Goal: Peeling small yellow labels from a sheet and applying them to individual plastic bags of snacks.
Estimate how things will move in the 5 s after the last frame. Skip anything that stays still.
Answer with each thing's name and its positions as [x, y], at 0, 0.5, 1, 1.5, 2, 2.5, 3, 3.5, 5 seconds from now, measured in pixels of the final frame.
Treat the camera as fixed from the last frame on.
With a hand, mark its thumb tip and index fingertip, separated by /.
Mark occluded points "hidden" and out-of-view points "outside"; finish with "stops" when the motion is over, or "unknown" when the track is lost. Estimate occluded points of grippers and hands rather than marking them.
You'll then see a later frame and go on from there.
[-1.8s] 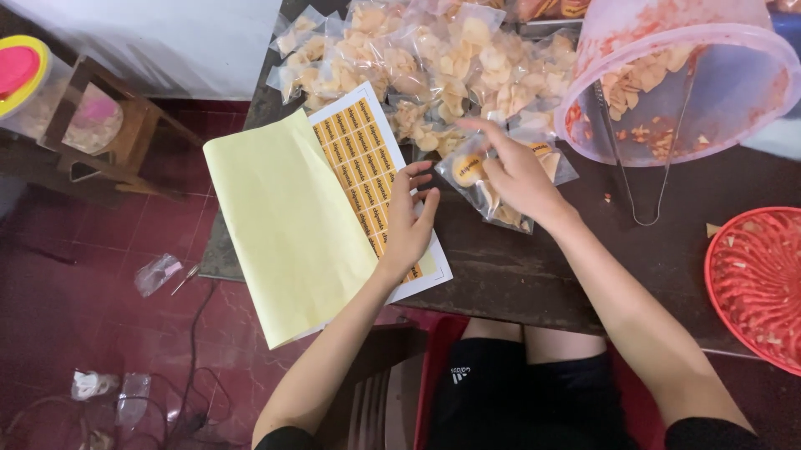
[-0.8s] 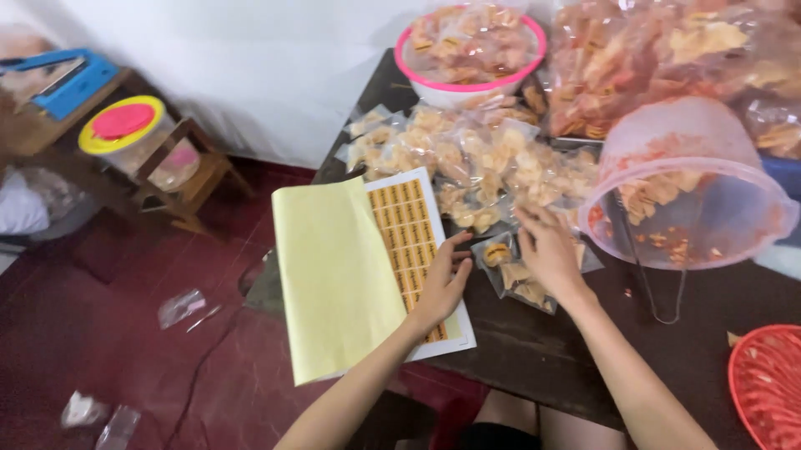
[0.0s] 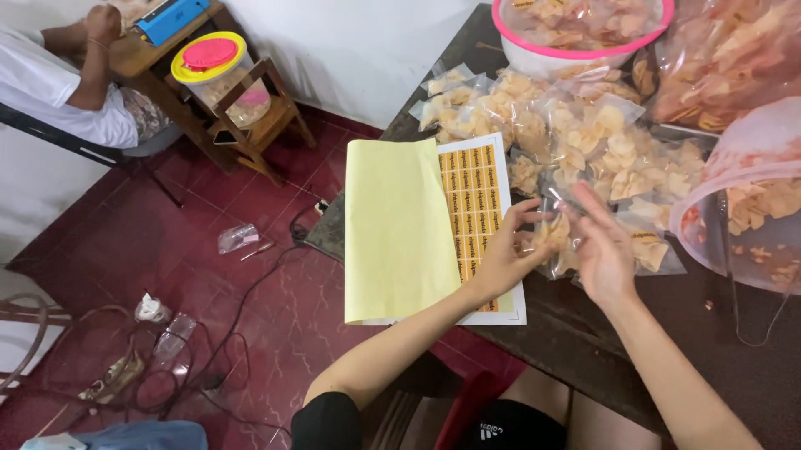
label sheet with folded yellow backing: [432, 231] [432, 231] [432, 231] [429, 228] [430, 230] [430, 230] [441, 228] [443, 229] [450, 235]
small clear bag of chips: [553, 233] [535, 233] [535, 242] [535, 242] [535, 242] [535, 242] hidden hidden hidden
left hand: [559, 249]/[540, 200] [527, 227]/[512, 197] [518, 224]/[498, 191] [510, 219]/[502, 190] [505, 219]/[505, 192] [492, 213]/[500, 190] [501, 232]/[509, 198] [507, 237]/[516, 200] [521, 247]/[529, 200]
right hand: [582, 218]/[577, 189] [543, 234]/[547, 203] [553, 243]/[554, 201] [508, 278]/[508, 243] [513, 260]/[511, 230] [511, 275]/[517, 221] [524, 263]/[529, 207] [525, 263]/[533, 203] [531, 258]/[534, 221]

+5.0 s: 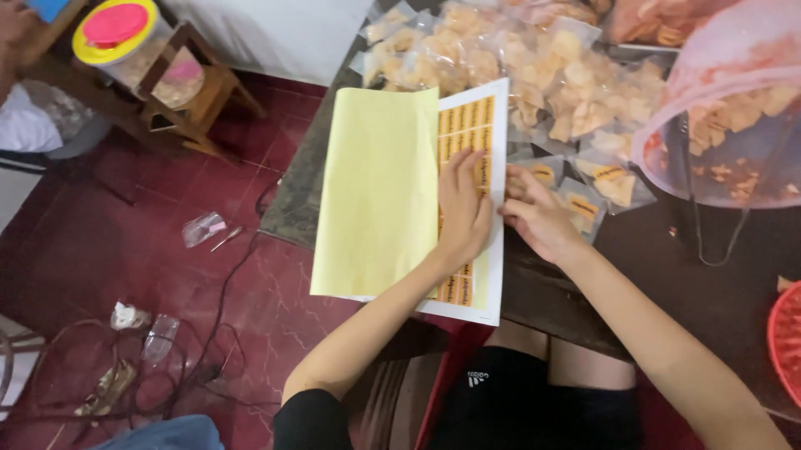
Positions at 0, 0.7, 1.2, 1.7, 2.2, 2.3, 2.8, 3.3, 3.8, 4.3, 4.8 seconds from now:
label sheet with folded yellow backing: [409, 200] [423, 184] [426, 183] [423, 177] [426, 193] [427, 192] [426, 193] [426, 193] [421, 195] [412, 196] [410, 196]
left hand: [483, 202]/[484, 151] [506, 193]/[486, 141] [522, 206]/[496, 178] [503, 196]/[496, 185] [501, 202]/[493, 190] [497, 205]/[491, 195] [499, 194]/[494, 192] [494, 189]/[486, 193] [472, 179]/[475, 178] [481, 177]/[485, 180] [487, 178]/[487, 183]
right hand: [495, 212]/[494, 171] [497, 190]/[497, 159] [510, 182]/[518, 143] [508, 185]/[518, 141] [508, 186]/[513, 146] [507, 189]/[508, 150] [508, 187]/[508, 149] [508, 184]/[507, 151] [506, 190]/[504, 157] [504, 185]/[500, 166] [503, 183]/[506, 174]

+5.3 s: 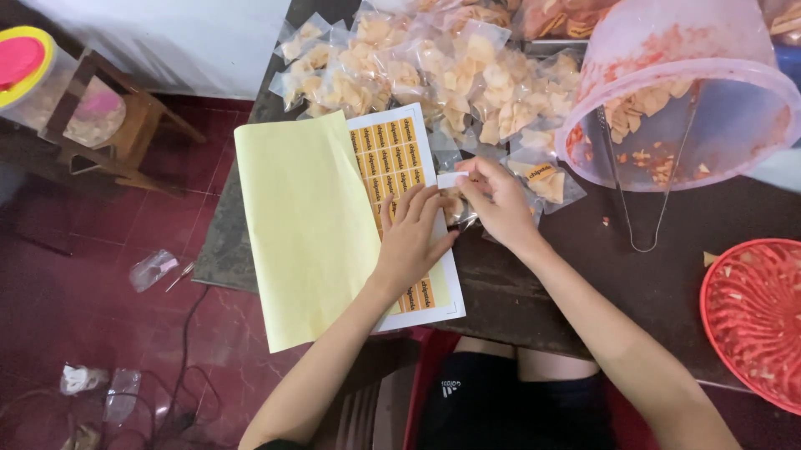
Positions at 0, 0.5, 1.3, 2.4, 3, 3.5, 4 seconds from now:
small clear bag of chips: [457, 200] [456, 208] [425, 183] [441, 218] [431, 220] [438, 225] [438, 244]
small yellow label: [451, 180] [452, 182] [458, 171] [437, 197] [441, 191] [455, 184] [444, 216]
left hand: [455, 232]/[447, 206] [449, 224]/[438, 188] [408, 197]/[395, 181] [452, 226]/[439, 178] [431, 222]/[428, 190] [450, 241]/[445, 203] [445, 248]/[435, 213]
right hand: [456, 179]/[458, 175] [453, 177]/[446, 174] [467, 170]/[459, 171] [438, 195]/[435, 194] [447, 187]/[445, 190] [462, 182]/[465, 183] [443, 201]/[440, 197]

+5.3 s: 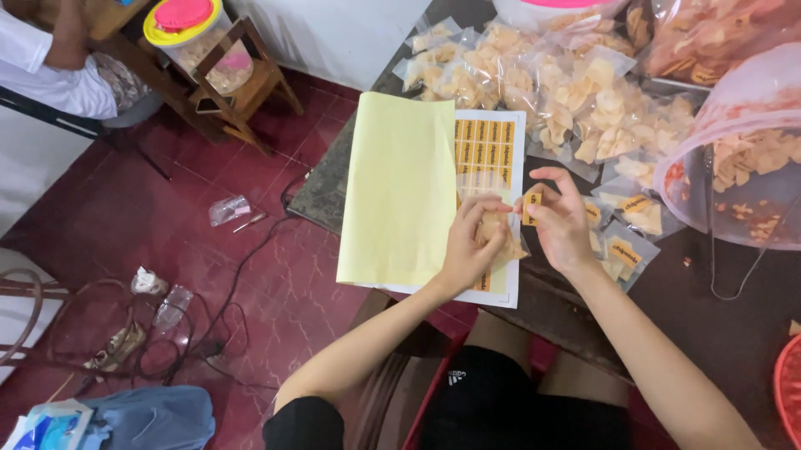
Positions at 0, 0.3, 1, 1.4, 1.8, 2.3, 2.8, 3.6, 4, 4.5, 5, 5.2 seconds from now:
small clear bag of chips: [496, 228] [498, 227] [501, 231] [498, 228] [501, 225] [500, 218] [493, 200] [503, 214] [504, 213] [504, 214] [499, 206] [498, 208]
small yellow label: [532, 207] [539, 204] [534, 209] [518, 211] [513, 209] [511, 211] [512, 201] [500, 221] stops
left hand: [505, 224]/[510, 208] [512, 228]/[513, 214] [513, 237]/[514, 221] [510, 234]/[506, 211] [511, 230]/[501, 202] [511, 229]/[493, 190] [510, 225]/[485, 179] [510, 235]/[496, 184] stops
right hand: [527, 207]/[535, 174] [531, 209]/[547, 167] [525, 221]/[534, 173] [515, 222]/[517, 194] [517, 216]/[515, 203] [518, 211]/[512, 207] [518, 205]/[518, 186] [511, 220]/[508, 197] [510, 222]/[511, 186] [509, 221]/[511, 183] [509, 221]/[518, 174] [511, 220]/[514, 175]

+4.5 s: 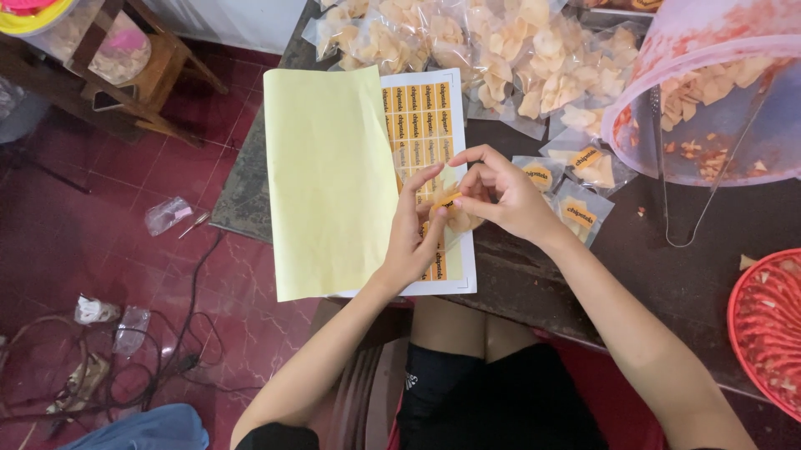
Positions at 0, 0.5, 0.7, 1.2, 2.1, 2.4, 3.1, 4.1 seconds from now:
small clear bag of chips: [448, 199] [441, 191] [440, 193] [443, 198] [425, 203] [426, 205] [441, 200] [438, 202]
small yellow label: [446, 202] [445, 204] [444, 205] [441, 202] [427, 217] [426, 216] [441, 204] [440, 211]
left hand: [443, 206]/[438, 167] [441, 207]/[437, 169] [439, 208]/[437, 173] [441, 212]/[442, 186] [446, 210]/[430, 177] [447, 210]/[417, 162] [448, 210]/[434, 159] [449, 209]/[429, 154]
right hand: [455, 205]/[450, 162] [456, 205]/[457, 149] [457, 204]/[453, 151] [452, 203]/[451, 192] [440, 234]/[436, 199] [438, 238]/[433, 198] [449, 213]/[443, 189] [446, 228]/[440, 190]

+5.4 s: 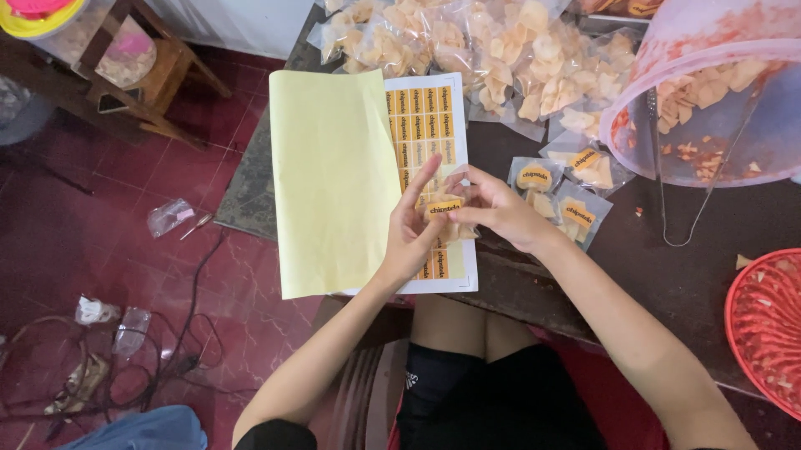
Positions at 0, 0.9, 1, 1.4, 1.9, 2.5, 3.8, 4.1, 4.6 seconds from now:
small clear bag of chips: [448, 201] [445, 207] [445, 207] [447, 206] [450, 203] [451, 204] [496, 187] [499, 190] [500, 196]
small yellow label: [446, 206] [444, 212] [443, 212] [443, 205] [450, 204] [454, 207] [498, 199] stops
left hand: [445, 212]/[432, 157] [456, 214]/[451, 170] [454, 213]/[451, 170] [448, 209]/[452, 171] [435, 207]/[423, 157] [447, 211]/[433, 160] [480, 190]/[493, 190] [485, 187]/[497, 181] [504, 201]/[502, 182]
right hand: [446, 218]/[444, 191] [450, 204]/[443, 193] [449, 203]/[443, 194] [446, 200]/[443, 193] [444, 220]/[439, 193] [452, 221]/[440, 190] [491, 213]/[487, 176] [498, 201]/[490, 169] [508, 189]/[499, 162]

